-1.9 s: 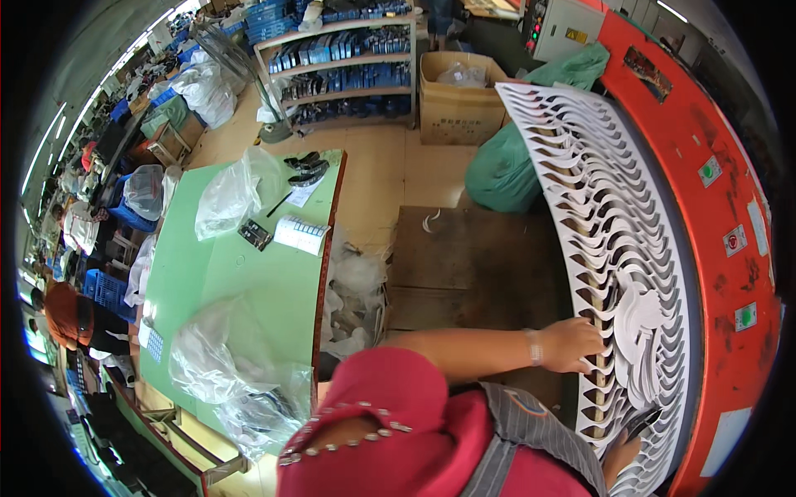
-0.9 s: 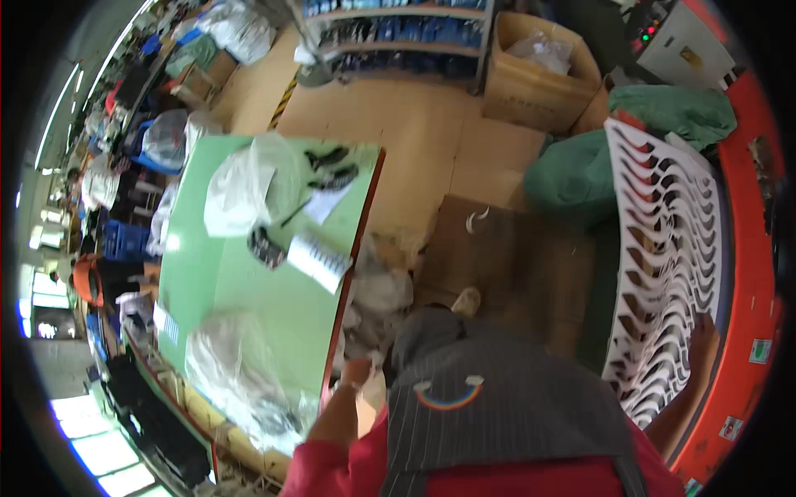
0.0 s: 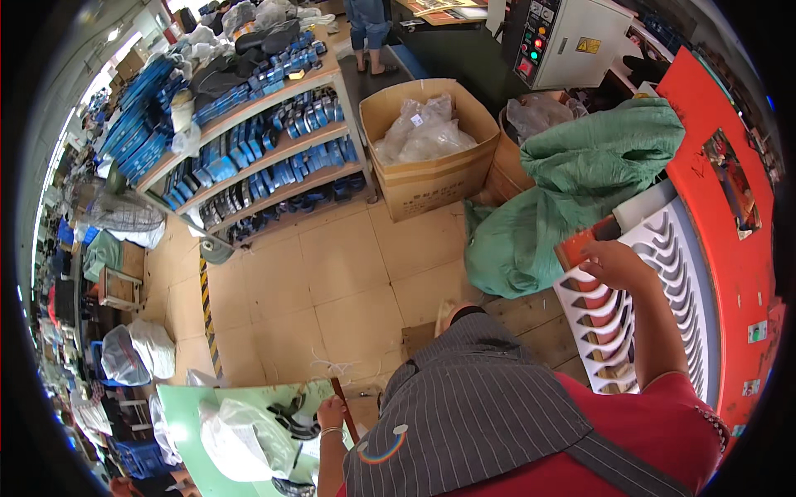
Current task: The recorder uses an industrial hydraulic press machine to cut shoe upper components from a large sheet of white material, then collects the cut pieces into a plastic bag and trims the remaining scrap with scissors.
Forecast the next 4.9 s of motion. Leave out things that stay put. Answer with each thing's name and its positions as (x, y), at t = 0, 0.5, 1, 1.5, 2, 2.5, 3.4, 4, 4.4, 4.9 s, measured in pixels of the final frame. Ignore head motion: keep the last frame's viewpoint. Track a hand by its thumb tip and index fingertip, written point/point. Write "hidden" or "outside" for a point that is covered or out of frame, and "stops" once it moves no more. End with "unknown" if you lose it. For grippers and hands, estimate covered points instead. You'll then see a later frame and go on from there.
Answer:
clear plastic bag: hidden hidden (418, 94) (426, 97) (444, 32) (428, 50) (452, 30) outside (492, 50) (535, 176)
left hand: (337, 397)/(342, 400) (373, 231)/(370, 238) (404, 104)/(400, 107) (402, 90)/(399, 89) (426, 32)/(427, 30) (413, 40)/(413, 38) (397, 30)/(393, 31) (422, 20)/(435, 40) (493, 55)/(509, 66) (591, 130)/(583, 118)
right hand: (586, 267)/(585, 253) (545, 133)/(547, 125) (508, 113)/(513, 117) (454, 153)/(460, 162) (458, 111)/(467, 117) (458, 55)/(458, 61) (478, 9)/(478, 12) outside/(492, 1) (447, 71)/(445, 75) (444, 205)/(452, 209)

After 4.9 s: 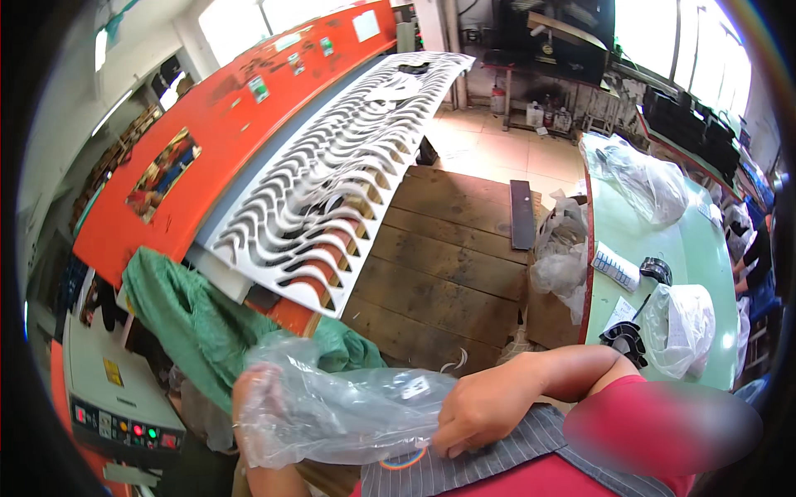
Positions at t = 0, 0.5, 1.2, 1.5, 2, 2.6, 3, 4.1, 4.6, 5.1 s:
clear plastic bag: (333, 408) (178, 218) (291, 106) (302, 101) (345, 64) (332, 59) (352, 37) (363, 50) (367, 54) (367, 63)
bunch of white curved pieces: hidden hidden (395, 65) (395, 65) (392, 61) (391, 8) (362, 35) hidden hidden hidden
bunch of white curved pieces: hidden hidden hidden (380, 78) (380, 78) (380, 78) (379, 79) (376, 82) (376, 84) (371, 93)
left hand: (227, 370)/(227, 389) (164, 189)/(155, 183) (307, 102)/(309, 107) (305, 95)/(312, 101) (344, 58)/(347, 63) (340, 49)/(341, 56) (326, 17)/(329, 22) (363, 41)/(353, 46) (357, 41)/(351, 46) (344, 48)/(340, 54)
right hand: (456, 458)/(449, 449) (476, 217)/(465, 210) (441, 94)/(439, 96) (426, 63)/(425, 62) (392, 60)/(399, 51) (395, 8)/(394, 7) (364, 31)/(360, 29) (382, 74)/(378, 65) (373, 66)/(371, 74) (374, 83)/(370, 82)

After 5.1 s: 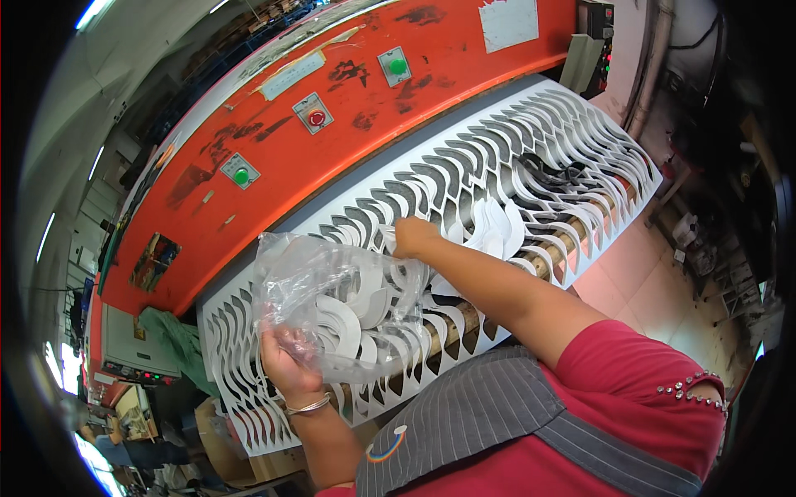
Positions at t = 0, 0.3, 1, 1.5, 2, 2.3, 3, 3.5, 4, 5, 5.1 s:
clear plastic bag: (333, 304) (326, 301) (304, 321) (292, 362) (296, 347) (316, 340) (324, 341) (322, 341) (327, 338) (323, 345) (326, 347)
bunch of white curved pieces: (398, 255) (428, 232) (339, 325) (298, 298) (316, 355) hidden hidden hidden hidden hidden hidden
bunch of white curved pieces: (459, 256) (459, 256) (459, 256) (459, 256) (459, 256) (455, 252) (440, 266) (434, 247) (377, 318) hidden hidden
bunch of white curved pieces: hidden hidden (511, 233) (511, 233) (511, 233) (511, 233) (511, 233) (511, 233) (511, 233) (471, 267) (467, 263)
left hand: (260, 324)/(269, 305) (282, 309)/(280, 284) (242, 307)/(249, 312) (211, 380)/(258, 354) (221, 362)/(243, 361) (253, 352)/(268, 363) (280, 357)/(290, 365) (278, 331)/(305, 334) (273, 324)/(299, 304) (252, 376)/(267, 354) (255, 375)/(271, 353)
right hand: (398, 256)/(403, 238) (432, 206)/(438, 189) (339, 344)/(329, 327) (295, 315)/(288, 302) (347, 362)/(313, 348) (436, 271)/(420, 227) (478, 294)/(461, 262) (471, 279)/(464, 242) (393, 348)/(370, 328) (505, 264)/(476, 252) (500, 261)/(483, 251)

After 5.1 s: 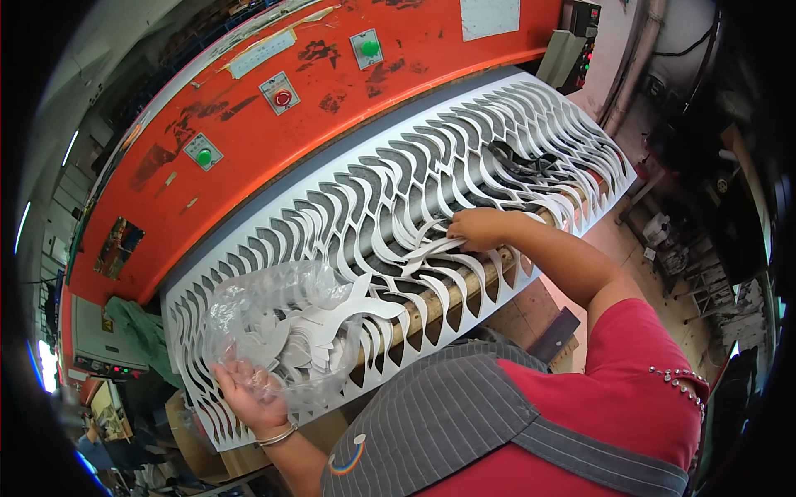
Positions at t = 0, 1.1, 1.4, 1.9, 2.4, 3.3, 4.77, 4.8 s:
clear plastic bag: (284, 335) (270, 348) (261, 320) (370, 165) (708, 390) hidden hidden hidden
bunch of white curved pieces: (433, 248) (252, 354) hidden hidden hidden hidden hidden hidden
left hand: (212, 365)/(228, 341) (238, 399)/(226, 371) (180, 385)/(186, 360) (190, 206)/(186, 174) unknown
right hand: (468, 249)/(451, 237) (276, 345)/(264, 328) (289, 288)/(285, 253) (331, 336)/(307, 233) (692, 402)/(696, 394) (660, 452)/(656, 455) (576, 226)/(574, 220) (568, 236)/(568, 230)

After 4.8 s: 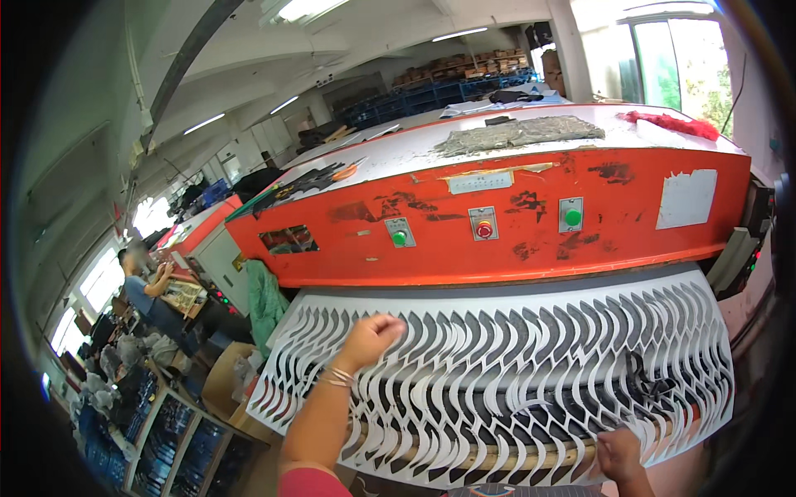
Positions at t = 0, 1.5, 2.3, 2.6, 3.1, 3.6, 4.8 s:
large white perforated sheet: (495, 379) (495, 379) (495, 379) (495, 379) (495, 379) (671, 317) (645, 334)
orange-handled scissors: (341, 173) (512, 203) (731, 397) (737, 359) (728, 297) (720, 286) (716, 285)
left hand: (402, 328)/(403, 327) (425, 200)/(436, 199) (718, 362)/(726, 373) (733, 331)/(730, 340) (714, 298)/(701, 294) (718, 297)/(706, 288) (719, 303)/(706, 299)
right hand: (602, 447)/(605, 442) (616, 408)/(640, 377) (731, 404)/(732, 380) (732, 360)/(740, 342) (731, 308)/(733, 303) (724, 292)/(724, 289) (723, 286)/(721, 293)

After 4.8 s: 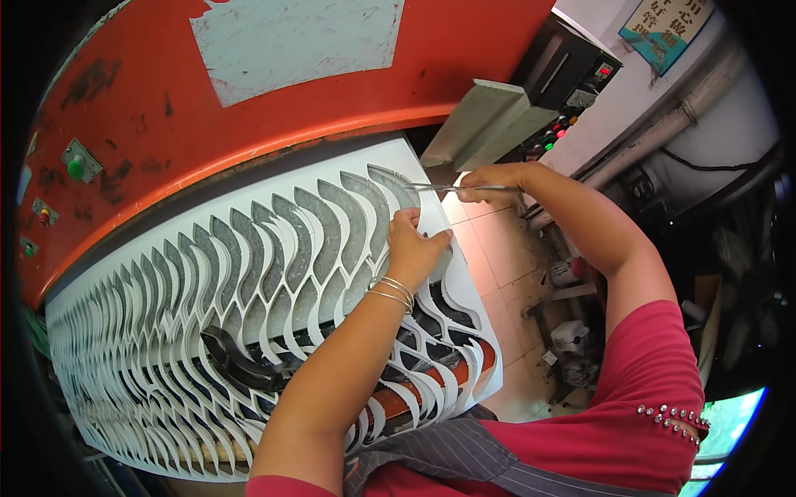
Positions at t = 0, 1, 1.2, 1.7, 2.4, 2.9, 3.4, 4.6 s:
large white perforated sheet: (243, 317) (258, 321) (261, 316) (265, 323) (263, 322) (252, 328) (242, 334) (227, 336)
orange-handled scissors: (450, 188) (442, 189) (440, 182) (471, 205) (443, 194) (462, 168) (400, 186) (380, 194)
left hand: (448, 232)/(419, 215) (440, 242)/(431, 222) (442, 240)/(423, 219) (450, 258)/(432, 234) (452, 262)/(437, 240) (442, 296)/(441, 278) (412, 314)/(423, 300) (397, 394)/(411, 374)
right hand: (459, 199)/(468, 199) (459, 197)/(466, 192) (461, 197)/(467, 191) (484, 230)/(492, 211) (448, 216)/(467, 200) (457, 192)/(475, 174) (407, 209)/(433, 181) (392, 218)/(407, 179)

